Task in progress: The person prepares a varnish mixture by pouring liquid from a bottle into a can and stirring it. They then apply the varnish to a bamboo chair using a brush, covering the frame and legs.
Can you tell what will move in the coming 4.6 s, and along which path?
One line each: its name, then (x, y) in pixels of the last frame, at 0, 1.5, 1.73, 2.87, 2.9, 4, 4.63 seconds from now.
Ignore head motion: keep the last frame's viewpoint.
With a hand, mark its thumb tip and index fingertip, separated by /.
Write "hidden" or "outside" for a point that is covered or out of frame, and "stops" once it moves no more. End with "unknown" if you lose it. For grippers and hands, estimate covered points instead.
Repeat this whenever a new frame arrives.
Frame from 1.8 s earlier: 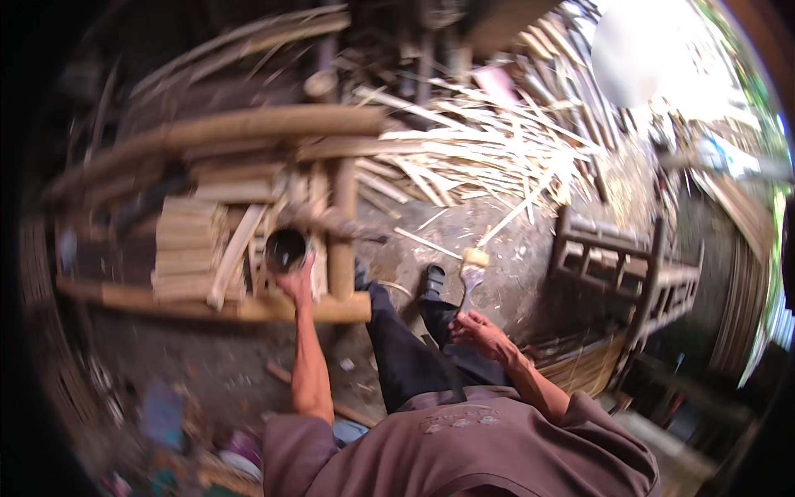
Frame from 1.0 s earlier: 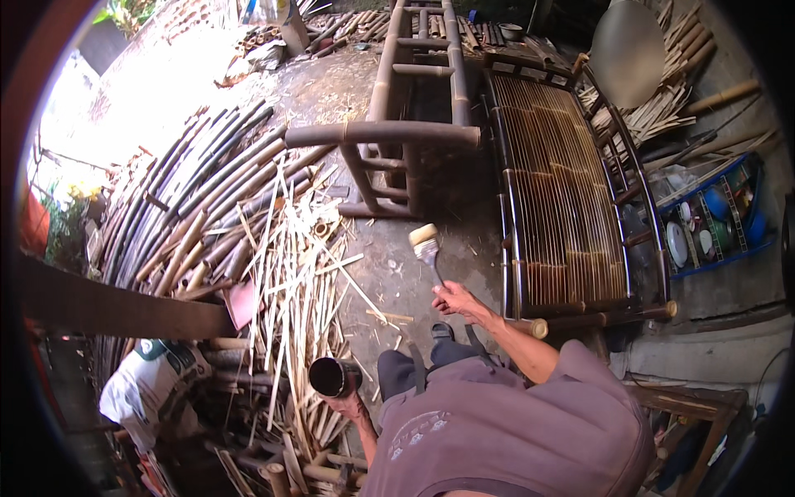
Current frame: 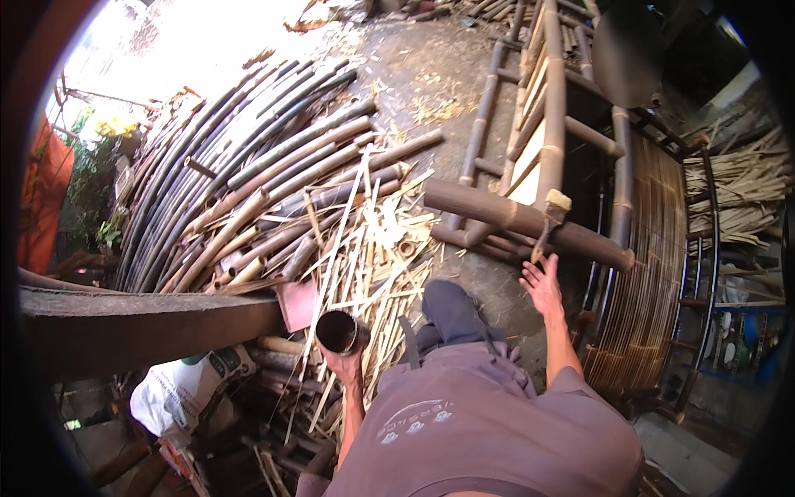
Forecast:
open dark tin can: (339, 333) (369, 33) (378, 15) outside outside outside outside
left hand: (363, 339)/(320, 330) (376, 41)/(364, 28) (380, 18)/(368, 9) outside outside outside outside
right hand: (554, 257)/(533, 257) (440, 164)/(429, 176) (454, 122)/(446, 140) outside outside outside/(569, 1) (574, 36)/(571, 36)

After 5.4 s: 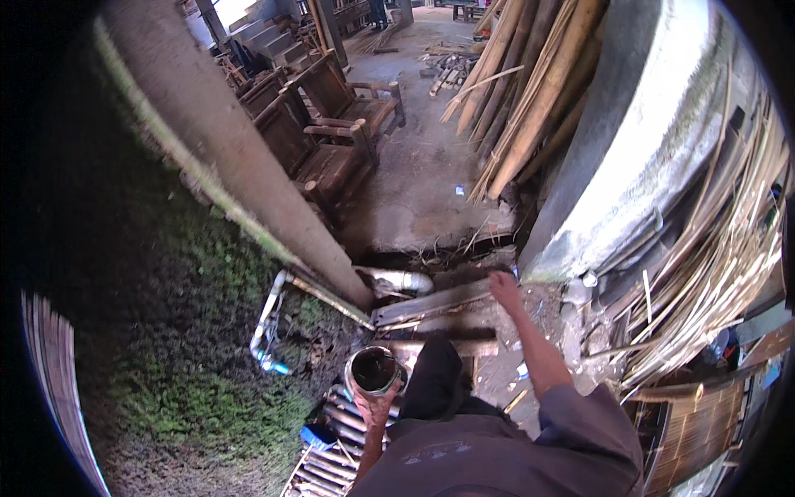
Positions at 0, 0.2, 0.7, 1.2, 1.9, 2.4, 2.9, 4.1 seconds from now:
open dark tin can: (374, 370) (389, 305) (404, 177) (408, 117) (398, 61) (393, 45) (384, 31) (401, 15)
left hand: (402, 382)/(361, 364) (413, 321)/(376, 304) (420, 186)/(388, 173) (421, 118)/(400, 115) (405, 62)/(394, 60) (400, 45)/(390, 46) (389, 32)/(381, 32) (403, 16)/(399, 15)
right hand: (490, 278)/(493, 273) (439, 235)/(439, 237) (536, 304)/(539, 305) (503, 181)/(505, 184) (484, 131)/(487, 136) (444, 66)/(445, 70) (423, 52)/(425, 56) (434, 39)/(435, 42)

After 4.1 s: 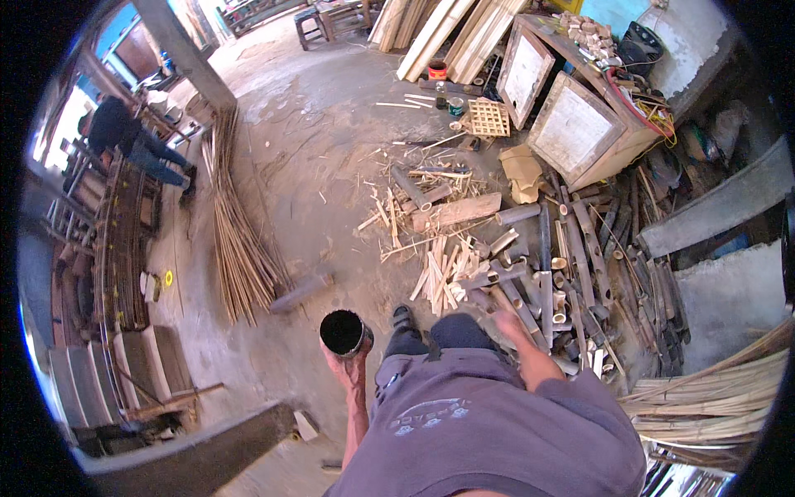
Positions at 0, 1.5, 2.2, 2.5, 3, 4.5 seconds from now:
open dark tin can: (344, 333) (416, 63) (411, 83) (415, 109) (413, 119) (432, 123)
green varnish can with silver lid: (456, 107) (456, 107) (456, 107) (456, 107) (448, 108) (440, 111)
left hand: (365, 341)/(328, 330) (429, 72)/(407, 69) (423, 90)/(401, 89) (422, 118)/(405, 111) (421, 127)/(406, 120) (438, 132)/(417, 122)
right hand: (496, 314)/(498, 316) (495, 143)/(490, 145) (456, 136)/(459, 141) (448, 125)/(455, 125) (441, 116)/(459, 115) (450, 119)/(441, 104)

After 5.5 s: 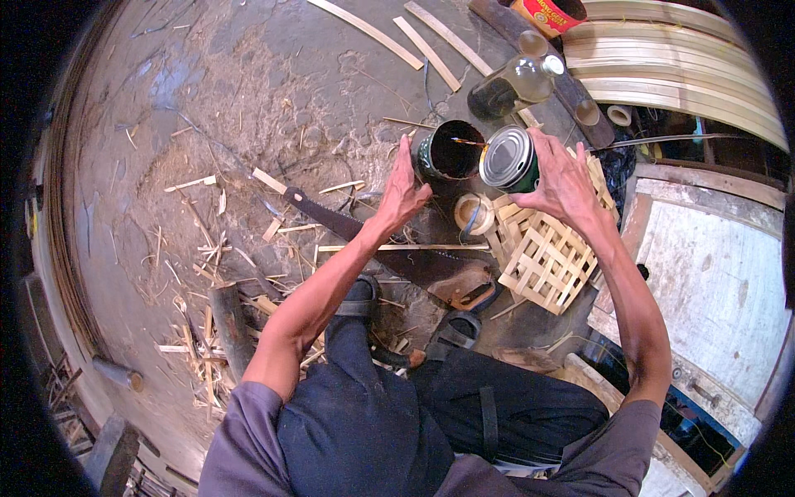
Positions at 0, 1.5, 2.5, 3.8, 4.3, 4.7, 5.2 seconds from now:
green varnish can with silver lid: (512, 160) (517, 162) (527, 151) stops
clear glass bottle: (512, 87) (512, 87) (521, 85) (418, 234) (416, 258) (413, 251) (422, 244)
small white bottle cap: (553, 66) (553, 66) (559, 65) (525, 240) hidden hidden hidden
left hand: (427, 186)/(402, 134) (403, 167)/(394, 131) (528, 112)/(526, 56) (428, 278)/(409, 200) (421, 300)/(420, 224) (417, 293)/(413, 208) (421, 286)/(416, 207)
right hand: (520, 199)/(534, 130) (505, 200)/(540, 139) (527, 177)/(564, 175) (451, 212)/(477, 213) (447, 235)/(472, 222) (452, 239)/(472, 230) (469, 219)/(482, 221)

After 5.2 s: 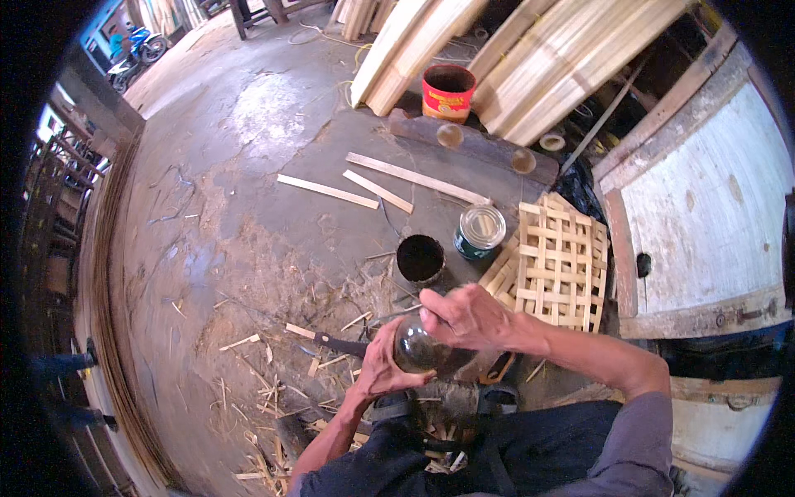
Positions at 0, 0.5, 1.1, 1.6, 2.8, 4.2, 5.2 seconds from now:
clear glass bottle: (421, 344) (436, 357) (435, 376) (438, 353) (360, 289) stops
left hand: (431, 375)/(407, 318) (435, 390)/(437, 333) (428, 410)/(448, 354) (447, 381)/(422, 321) (367, 309)/(355, 261) (361, 308)/(364, 256) (367, 309)/(365, 260)
right hand: (430, 312)/(439, 309) (444, 334)/(458, 326) (453, 362)/(464, 351) (439, 327)/(459, 319) (455, 334)/(475, 342) (456, 352)/(460, 346) (451, 355)/(455, 347)

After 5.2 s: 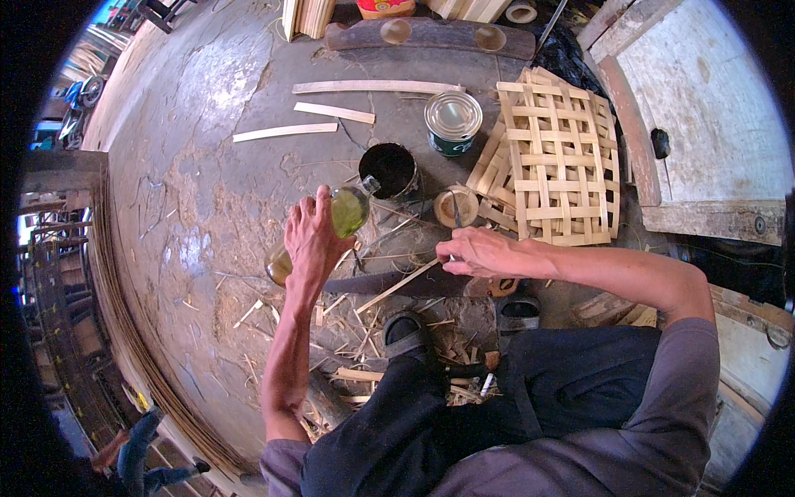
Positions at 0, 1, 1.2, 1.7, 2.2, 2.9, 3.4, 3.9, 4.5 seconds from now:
clear glass bottle: (328, 225) (335, 223) (348, 212) (392, 230) (414, 232) (357, 252) (299, 306) (311, 294) (359, 255)
small white bottle cap: hidden hidden (437, 230) (417, 191) (437, 197) (372, 210) hidden hidden (343, 226)
left hand: (346, 241)/(326, 189) (352, 239)/(325, 190) (366, 235)/(326, 193) (412, 257)/(364, 207) (435, 263)/(381, 206) (391, 271)/(331, 233) (328, 305)/(271, 298) (344, 299)/(287, 286) (391, 272)/(327, 239)
right hand: (448, 271)/(451, 261) (445, 266)/(448, 258) (439, 240)/(431, 227) (421, 207)/(410, 182) (402, 186)/(392, 148) (461, 213)/(459, 206) (369, 227)/(348, 217) (354, 219)/(352, 217) (337, 222)/(331, 220)

